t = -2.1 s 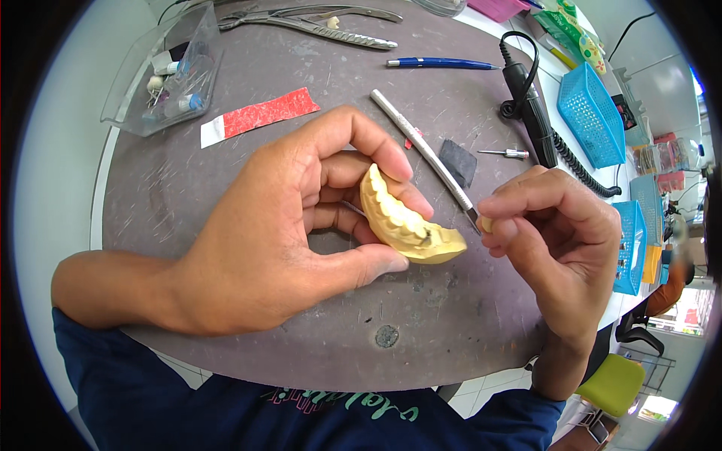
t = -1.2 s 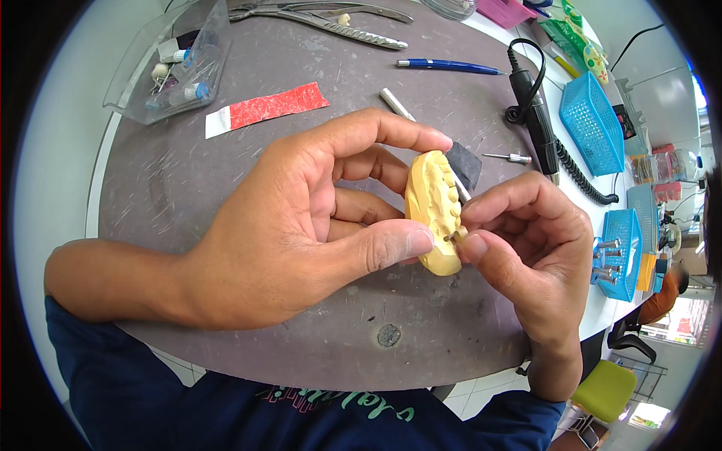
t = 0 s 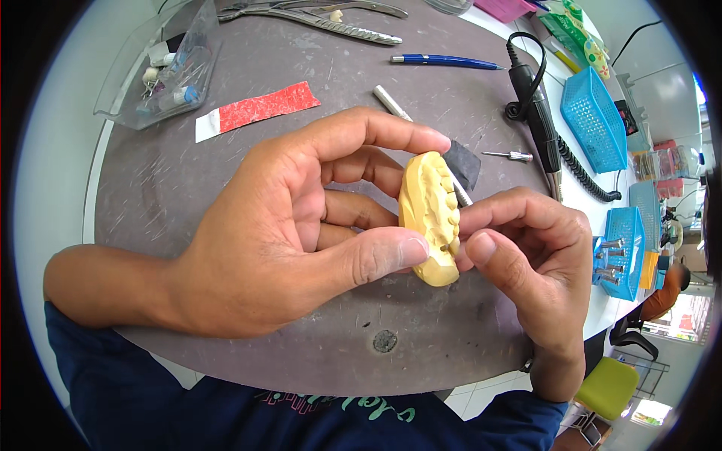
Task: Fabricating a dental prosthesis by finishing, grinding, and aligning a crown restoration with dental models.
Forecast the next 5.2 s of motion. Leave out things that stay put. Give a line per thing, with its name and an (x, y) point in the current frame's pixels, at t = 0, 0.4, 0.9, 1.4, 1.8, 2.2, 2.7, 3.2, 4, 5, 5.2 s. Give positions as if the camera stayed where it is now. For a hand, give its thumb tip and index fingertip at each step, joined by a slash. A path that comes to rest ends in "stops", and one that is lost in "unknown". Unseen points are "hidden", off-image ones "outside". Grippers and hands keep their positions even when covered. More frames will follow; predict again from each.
small tooth-colored crown: (456, 244) (454, 249) (454, 248) (453, 252) (453, 242) (452, 250) (448, 259) (452, 249) (449, 233) (459, 259) (460, 263)
left hand: (403, 255)/(439, 136) (401, 258)/(436, 140) (403, 256)/(436, 140) (400, 258)/(435, 144) (406, 252)/(437, 134) (408, 261)/(434, 142) (409, 268)/(432, 147) (416, 260)/(441, 143) (414, 244)/(416, 126) (407, 276)/(439, 141) unknown
right hand: (472, 245)/(462, 226) (460, 253)/(454, 238) (460, 258)/(456, 241) (458, 258)/(457, 244) (462, 247)/(460, 234) (455, 255)/(461, 243) (448, 264)/(460, 253) (457, 256)/(464, 244) (439, 291)/(464, 236) (464, 269)/(464, 255) (463, 273)/(466, 258)

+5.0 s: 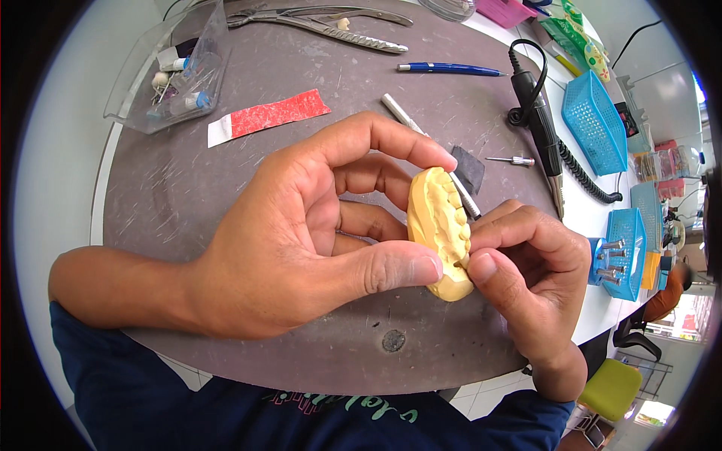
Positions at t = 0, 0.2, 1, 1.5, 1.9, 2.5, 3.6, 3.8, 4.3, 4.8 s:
small tooth-colored crown: (465, 260) (465, 265) (464, 251) (467, 241) (467, 249) (465, 251) (468, 272) (468, 273) (468, 272) (467, 266)
right hand: (469, 269)/(469, 257) (469, 274)/(471, 260) (475, 277)/(480, 234) (460, 293)/(475, 241) (452, 287)/(467, 245) (448, 287)/(462, 249) (464, 279)/(463, 254) (466, 280)/(464, 256) (468, 279)/(466, 257) (460, 285)/(473, 246)

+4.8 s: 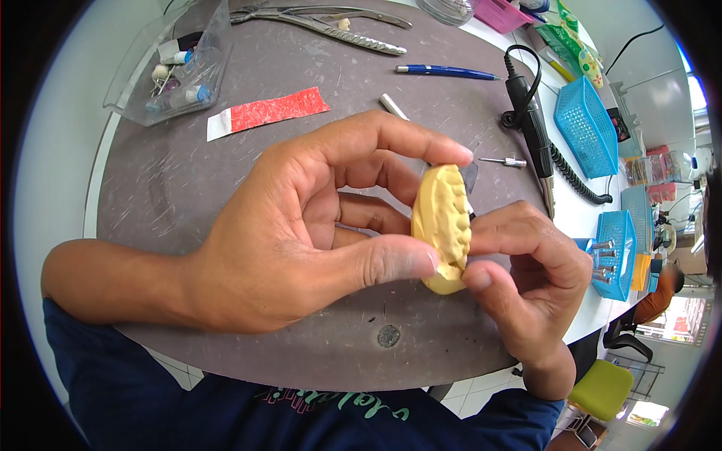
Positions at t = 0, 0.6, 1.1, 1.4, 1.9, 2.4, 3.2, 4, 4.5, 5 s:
yellow dental model: (441, 228) (426, 212) (425, 202) (428, 222) (426, 236) (375, 191) (344, 173) (370, 190) (407, 193) (410, 171)
small tooth-colored crown: (461, 260) (454, 223) (444, 220) (419, 236) (418, 248) (363, 210) (336, 194) (362, 209) (405, 216) (425, 191)
blue dental model: hidden hidden hidden hidden hidden hidden (611, 275) (617, 274) (675, 269) (541, 154)
left hand: (423, 264)/(450, 150) (421, 224)/(420, 126) (419, 199)/(427, 120) (418, 196)/(437, 158) (410, 209)/(433, 187) (382, 193)/(388, 136) (358, 181)/(356, 112) (380, 197)/(374, 130) (403, 199)/(417, 145) (408, 165)/(422, 132)
right hand: (455, 279)/(467, 242) (447, 280)/(477, 212) (443, 287)/(497, 186) (428, 286)/(505, 149) (461, 246)/(493, 187) (683, 272)/(690, 256) (617, 284)/(618, 275) (627, 270)/(629, 266) (682, 268)/(679, 255) (577, 149)/(521, 102)

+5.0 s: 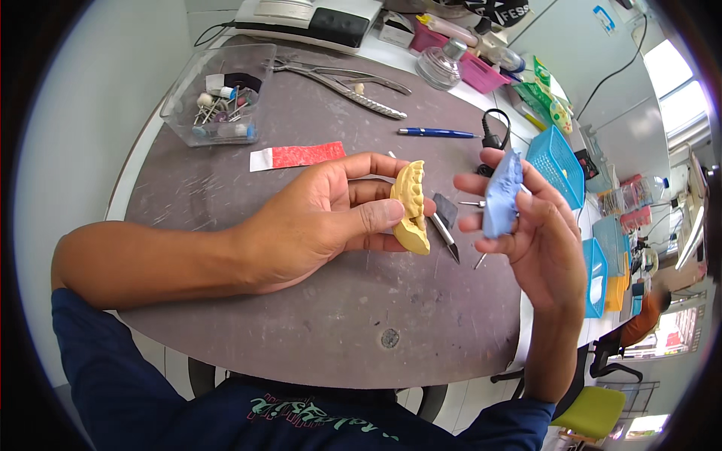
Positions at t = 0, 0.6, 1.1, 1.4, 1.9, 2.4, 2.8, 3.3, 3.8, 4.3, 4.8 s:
yellow dental model: (410, 207) (415, 219) (420, 222) (419, 222) (418, 221) (417, 224) (416, 225) stops
small tooth-colored crown: (420, 222) (425, 236) (429, 243) (428, 242) (429, 238) (427, 240) (426, 246) (426, 250) (427, 248) (427, 244) (426, 242)
blue dental model: (502, 194) (457, 210) (449, 214) (449, 216) (447, 219) (446, 220) (444, 222) (443, 226) stops
left hand: (410, 202)/(417, 181) (412, 218)/(418, 186) (421, 232)/(426, 199) (419, 233)/(424, 200) (423, 217)/(424, 200) (422, 222)/(423, 200) (421, 242)/(423, 205) (424, 244)/(423, 207) (427, 238)/(419, 213) (423, 224)/(417, 200) (420, 225)/(422, 198)
right hand: (527, 188)/(490, 157) (441, 258)/(457, 175) (436, 261)/(447, 182) (453, 244)/(448, 184) (448, 248)/(448, 186) (443, 253)/(447, 186) (433, 263)/(446, 187) (434, 267)/(443, 191) (445, 261)/(438, 195) (454, 254)/(435, 193) (453, 250)/(437, 191)

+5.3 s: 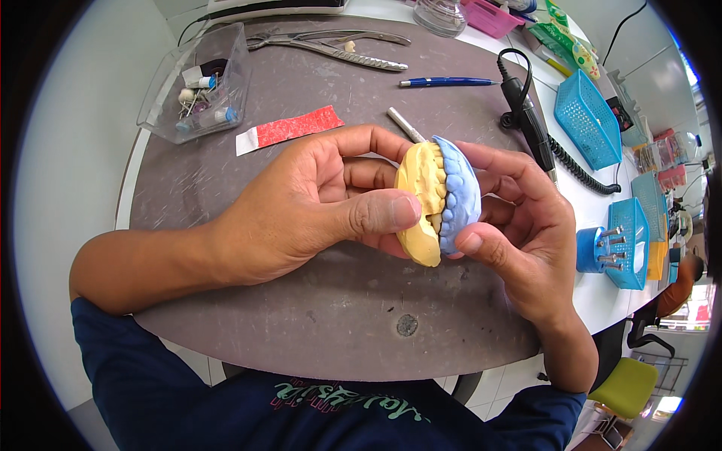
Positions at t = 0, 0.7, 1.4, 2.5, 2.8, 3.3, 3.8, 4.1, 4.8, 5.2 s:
yellow dental model: (421, 202) (419, 198) (418, 200) (414, 203) (408, 186) (410, 179) (420, 197) (422, 204) stops
small tooth-colored crown: (435, 221) (432, 222) hidden (431, 224) (429, 206) (424, 198) (440, 218) (443, 227) stops
blue dental model: (460, 195) (456, 192) (460, 192) (453, 193) (481, 166) (506, 159) (501, 165) stops
left hand: (423, 203)/(429, 165) (421, 211)/(428, 162) (425, 241)/(421, 179) (421, 224)/(418, 167) (406, 207)/(413, 148) (398, 201)/(411, 133) (411, 215)/(419, 167) (420, 227)/(423, 179) (421, 230)/(422, 183) (420, 227)/(424, 178)
right hand: (460, 240)/(457, 143) (447, 245)/(459, 150) (440, 247)/(463, 153) (445, 238)/(451, 148) (472, 212)/(483, 129) (514, 186)/(519, 140) (482, 223)/(479, 203) (457, 235)/(457, 221) stops

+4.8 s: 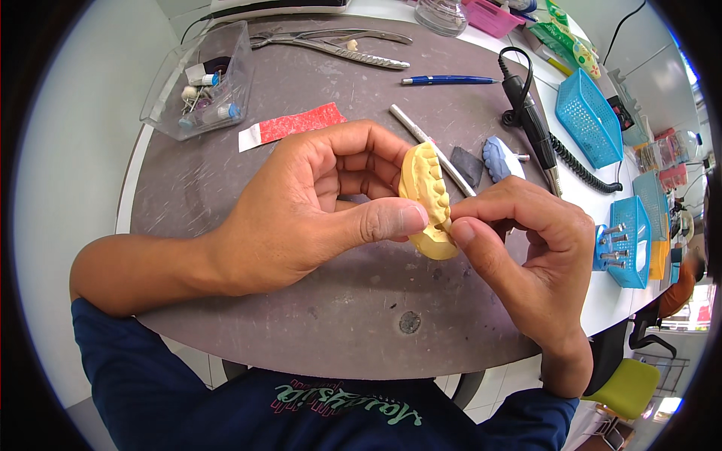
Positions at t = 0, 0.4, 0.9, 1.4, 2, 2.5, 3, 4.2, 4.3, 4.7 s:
yellow dental model: (425, 201) (426, 201) (420, 195) (418, 197) (425, 211) (397, 193) (394, 231) (388, 217) (389, 217) (394, 220)
small tooth-colored crown: (446, 224) (446, 225) (450, 203) (450, 205) (455, 230) (387, 206) (390, 227) (390, 206) (392, 206) (399, 207)
dark square of articulating paper: (466, 167) (466, 167) (466, 167) (466, 167) (466, 167) (466, 167) (457, 164) (407, 203) stops
left hand: (424, 223)/(424, 178) (423, 221)/(427, 173) (417, 202)/(414, 170) (419, 206)/(414, 173) (421, 233)/(420, 184) (387, 168)/(403, 141) (375, 244)/(406, 204) (383, 216)/(378, 197) (384, 217)/(381, 198) (392, 204)/(388, 189)
right hand: (463, 233)/(463, 220) (461, 232)/(461, 218) (447, 253)/(469, 192) (450, 252)/(466, 201) (462, 235)/(458, 220) (553, 154)/(545, 138) (497, 173)/(480, 143) (477, 215)/(465, 204) (477, 215)/(465, 206) (467, 219)/(457, 210)

